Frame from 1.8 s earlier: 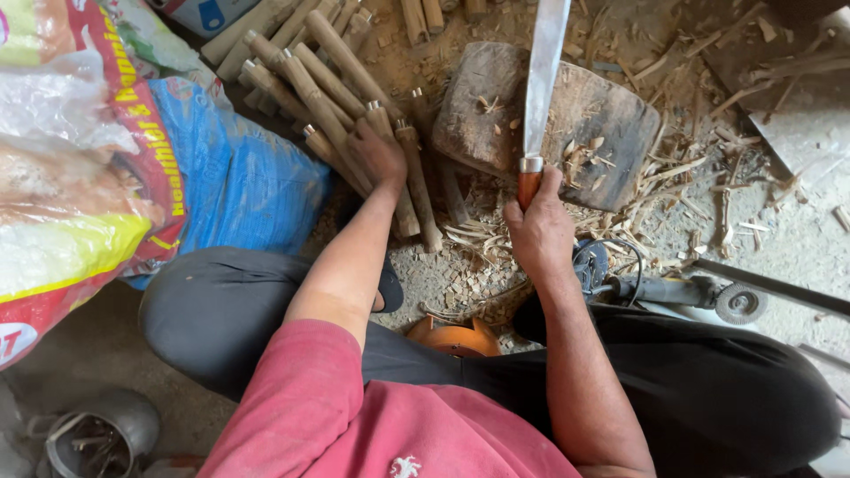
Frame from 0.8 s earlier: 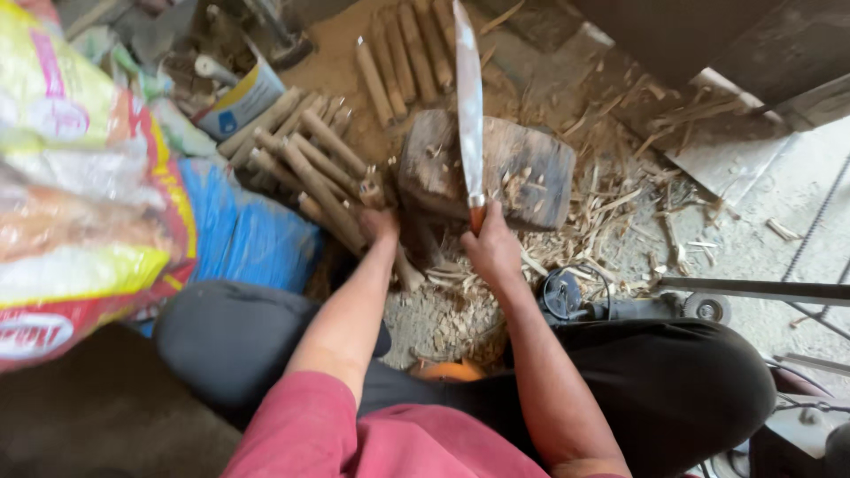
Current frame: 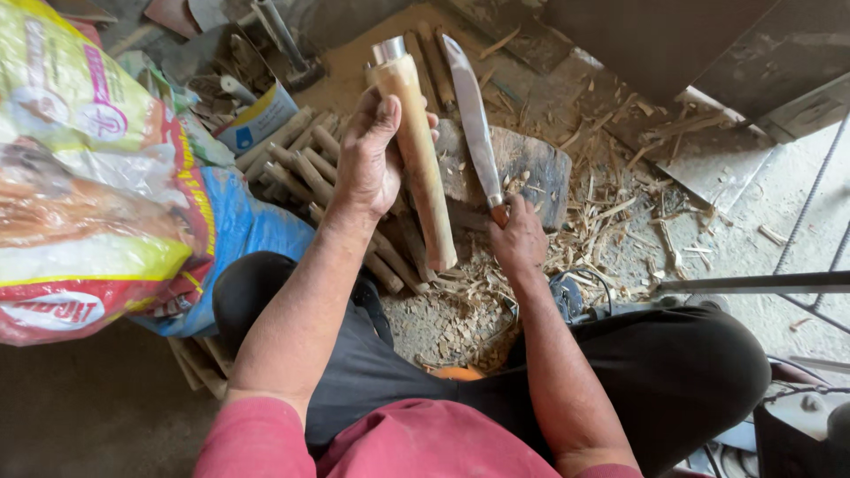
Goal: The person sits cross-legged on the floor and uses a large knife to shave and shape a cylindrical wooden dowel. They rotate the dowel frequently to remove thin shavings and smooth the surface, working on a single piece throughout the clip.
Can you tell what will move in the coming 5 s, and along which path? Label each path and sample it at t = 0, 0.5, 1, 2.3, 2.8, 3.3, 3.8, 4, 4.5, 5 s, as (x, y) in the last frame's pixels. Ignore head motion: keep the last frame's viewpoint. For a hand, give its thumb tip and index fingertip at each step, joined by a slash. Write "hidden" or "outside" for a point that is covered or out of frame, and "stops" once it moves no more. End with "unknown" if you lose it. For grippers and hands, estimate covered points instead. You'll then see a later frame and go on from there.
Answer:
large knife with reddish-brown handle: (481, 146) (479, 165) (479, 165) (479, 165) (479, 165) (479, 165) (479, 165) (485, 164) (540, 146) (538, 155)
wooden dowel with metal ferrule: (418, 159) (438, 161) (458, 163) (459, 139) (463, 154) (461, 157) (455, 158) (440, 140) (462, 141) (466, 146)
left hand: (388, 98)/(406, 81) (407, 96)/(437, 88) (444, 138)/(466, 101) (455, 135)/(458, 100) (457, 138)/(455, 87) (448, 134)/(454, 90) (445, 123)/(445, 73) (450, 127)/(422, 73) (442, 145)/(443, 102) (462, 157)/(449, 108)
right hand: (491, 226)/(510, 200) (462, 235)/(462, 207) (448, 243)/(452, 218) (463, 233)/(470, 201) (449, 251)/(462, 206) (479, 247)/(461, 220) (486, 239)/(476, 205) (506, 233)/(519, 199) (519, 222)/(532, 204) (505, 239)/(502, 230)

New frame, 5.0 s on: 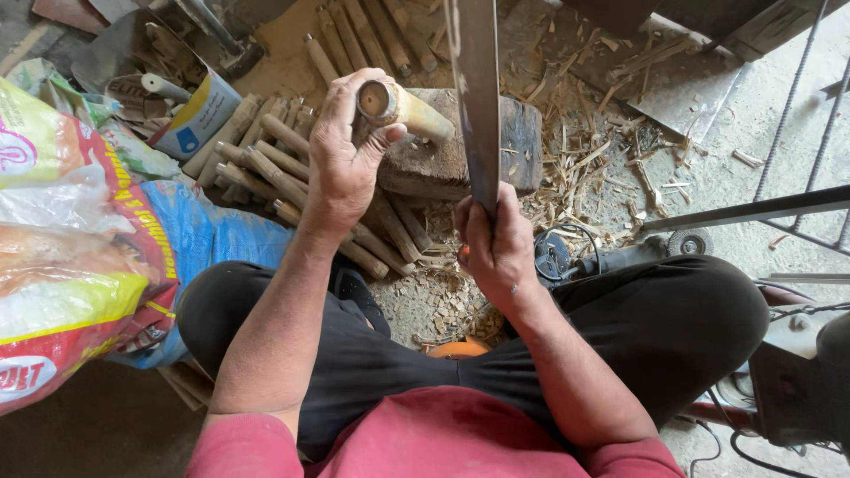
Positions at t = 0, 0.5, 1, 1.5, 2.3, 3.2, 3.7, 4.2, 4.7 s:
large knife with reddish-brown handle: (479, 117) (453, 109) (452, 105) (466, 111) (456, 121) (454, 114) (517, 102) (497, 104) (455, 109)
wooden dowel with metal ferrule: (409, 113) (400, 103) (403, 110) (415, 105) (404, 118) (417, 132) (423, 122) stops
left hand: (407, 126)/(380, 72) (420, 129)/(387, 73) (423, 124)/(390, 71) (425, 128)/(395, 92) (417, 134)/(403, 99) (432, 142)/(410, 97) (425, 142)/(399, 91) (432, 142)/(406, 94) (427, 132)/(411, 79)
right hand: (472, 207)/(467, 198) (453, 197)/(458, 192) (461, 192)/(461, 187) (469, 214)/(470, 205) (448, 200)/(450, 197) (460, 199)/(466, 191) (483, 213)/(485, 201) (483, 211)/(486, 207) (467, 200)/(466, 192)

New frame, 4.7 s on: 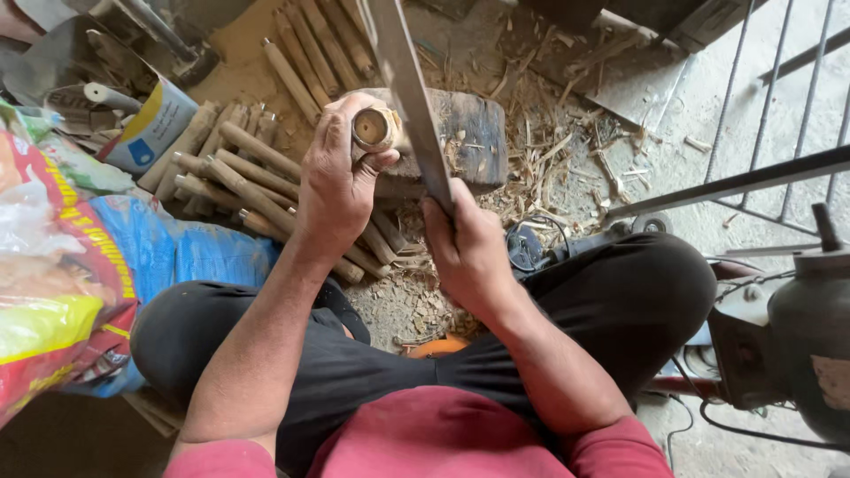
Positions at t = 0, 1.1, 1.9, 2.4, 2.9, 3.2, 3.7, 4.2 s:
large knife with reddish-brown handle: (418, 122) (430, 147) (497, 135) (418, 152) (402, 147) (439, 152) (413, 139) (435, 126)
wooden dowel with metal ferrule: (386, 129) (381, 119) (379, 131) (379, 127) (376, 138) (376, 158) (379, 144) (388, 105)
left hand: (393, 141)/(372, 90) (396, 151)/(362, 108) (391, 153)/(357, 106) (397, 151)/(354, 100) (383, 154)/(359, 114) (390, 150)/(359, 104) (393, 136)/(365, 79) (404, 139)/(378, 100)
right hand: (441, 207)/(438, 199) (420, 203)/(415, 202) (452, 212)/(446, 210) (441, 208)/(441, 204) (419, 203)/(422, 198) (443, 210)/(438, 199) (444, 196)/(440, 196) (431, 189)/(425, 196)

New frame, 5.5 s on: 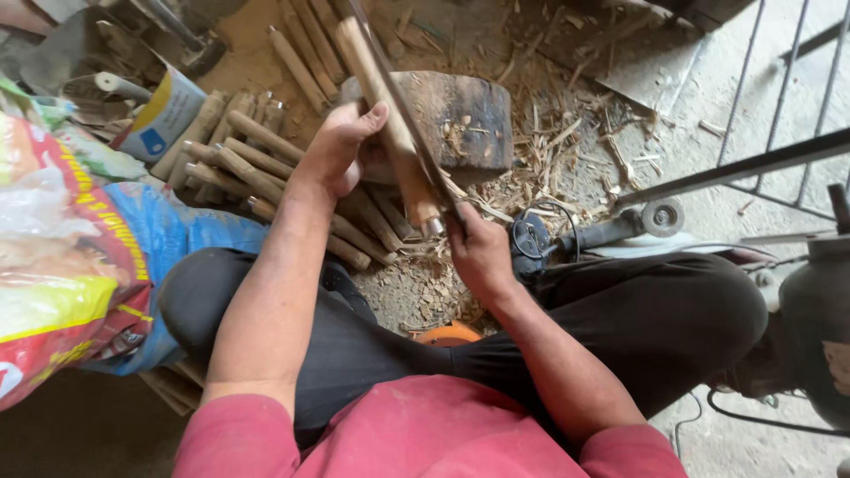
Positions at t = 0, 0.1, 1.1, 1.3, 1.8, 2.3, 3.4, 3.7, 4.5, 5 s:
large knife with reddish-brown handle: (405, 119) (423, 125) (454, 110) (421, 108) (398, 107) (403, 109) (414, 115) (456, 105) (437, 114) (409, 115)
wooden dowel with metal ferrule: (392, 130) (385, 119) (367, 97) (364, 101) (351, 87) (351, 86) (370, 89) (376, 82) (371, 79) (372, 100)
left hand: (378, 105)/(392, 103) (377, 99)/(383, 86) (362, 102)/(314, 37) (357, 99)/(317, 57) (365, 87)/(318, 31) (372, 96)/(326, 56) (383, 95)/(353, 60) (373, 90)/(340, 47) (366, 96)/(333, 60) (375, 108)/(323, 52)
right hand: (447, 214)/(447, 212) (451, 219)/(450, 219) (458, 200)/(452, 200) (423, 190)/(423, 191) (416, 176)/(412, 176) (431, 174)/(429, 170) (430, 176)/(430, 176) (456, 174)/(451, 174) (436, 173)/(434, 172) (434, 186)/(440, 190)

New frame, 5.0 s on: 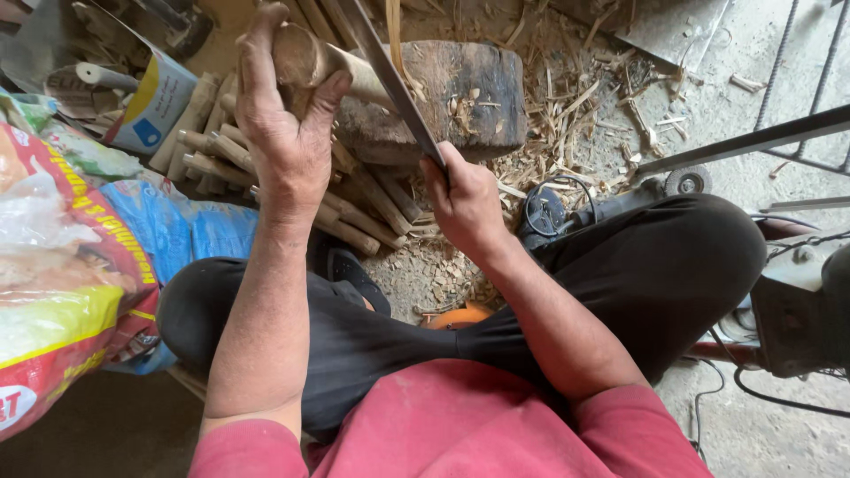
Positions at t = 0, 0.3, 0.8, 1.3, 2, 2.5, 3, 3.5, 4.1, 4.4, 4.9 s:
large knife with reddish-brown handle: (393, 86) (400, 84) (436, 87) (385, 84) (441, 94) (425, 86) (424, 86) (400, 73) (395, 78) (455, 76) (470, 73)
wooden dowel with metal ferrule: (343, 72) (339, 70) (343, 77) (339, 68) (343, 82) (352, 59) (354, 52) (346, 38) (342, 45) (348, 59) (340, 64)
left hand: (348, 81)/(279, 18) (327, 85)/(280, 31) (335, 87)/(289, 31) (336, 83)/(279, 21) (333, 89)/(280, 38) (337, 98)/(246, 38) (351, 59)/(300, 1) (341, 79)/(265, 4) (322, 81)/(244, 6) (329, 101)/(276, 33) (336, 101)/(288, 47)
right hand: (425, 163)/(433, 167) (422, 163)/(424, 164) (419, 163)/(419, 165) (415, 156)/(418, 161) (440, 159)/(433, 160) (435, 151)/(435, 154) (431, 144)/(433, 149) (417, 137)/(428, 144) (429, 141)/(439, 147) (460, 136)/(455, 132) (470, 152)/(462, 165)

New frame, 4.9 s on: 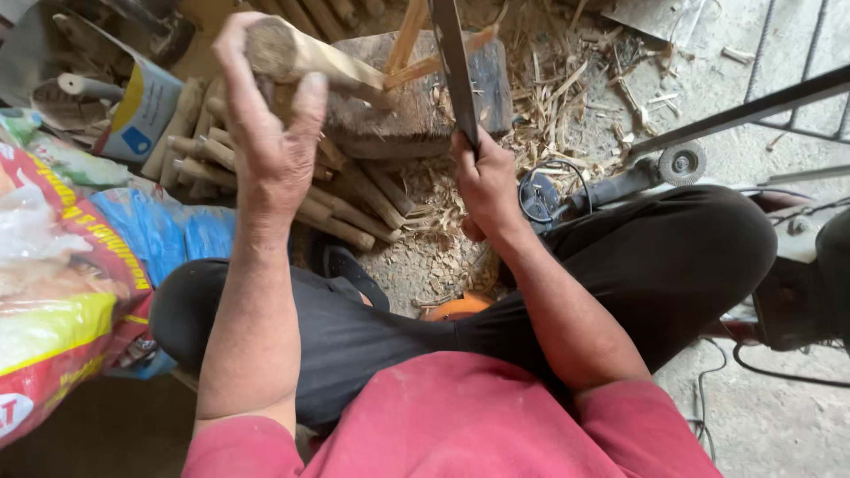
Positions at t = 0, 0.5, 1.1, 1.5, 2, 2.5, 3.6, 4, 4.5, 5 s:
large knife with reddish-brown handle: (454, 69) (391, 85) (402, 99) (409, 99) (445, 98) (406, 91) (390, 100) (410, 114) (393, 107) (391, 68)
wooden dowel with metal ferrule: (323, 62) (347, 85) (354, 95) (354, 99) (358, 82) (358, 67) (348, 78) (353, 65) (343, 65) (369, 120)
left hand: (321, 98)/(271, 48) (341, 99)/(288, 46) (353, 107)/(311, 70) (350, 102)/(305, 64) (361, 100)/(311, 57) (368, 97)/(308, 41) (354, 97)/(298, 56) (346, 104)/(291, 51) (351, 92)/(288, 46) (303, 65)/(363, 91)
right hand: (459, 146)/(452, 160) (427, 174)/(426, 174) (432, 183)/(430, 170) (438, 177)/(432, 161) (433, 164)/(428, 149) (430, 158)/(431, 153) (416, 166)/(422, 168) (413, 161)/(419, 165) (419, 167)/(429, 168) (435, 175)/(439, 162)

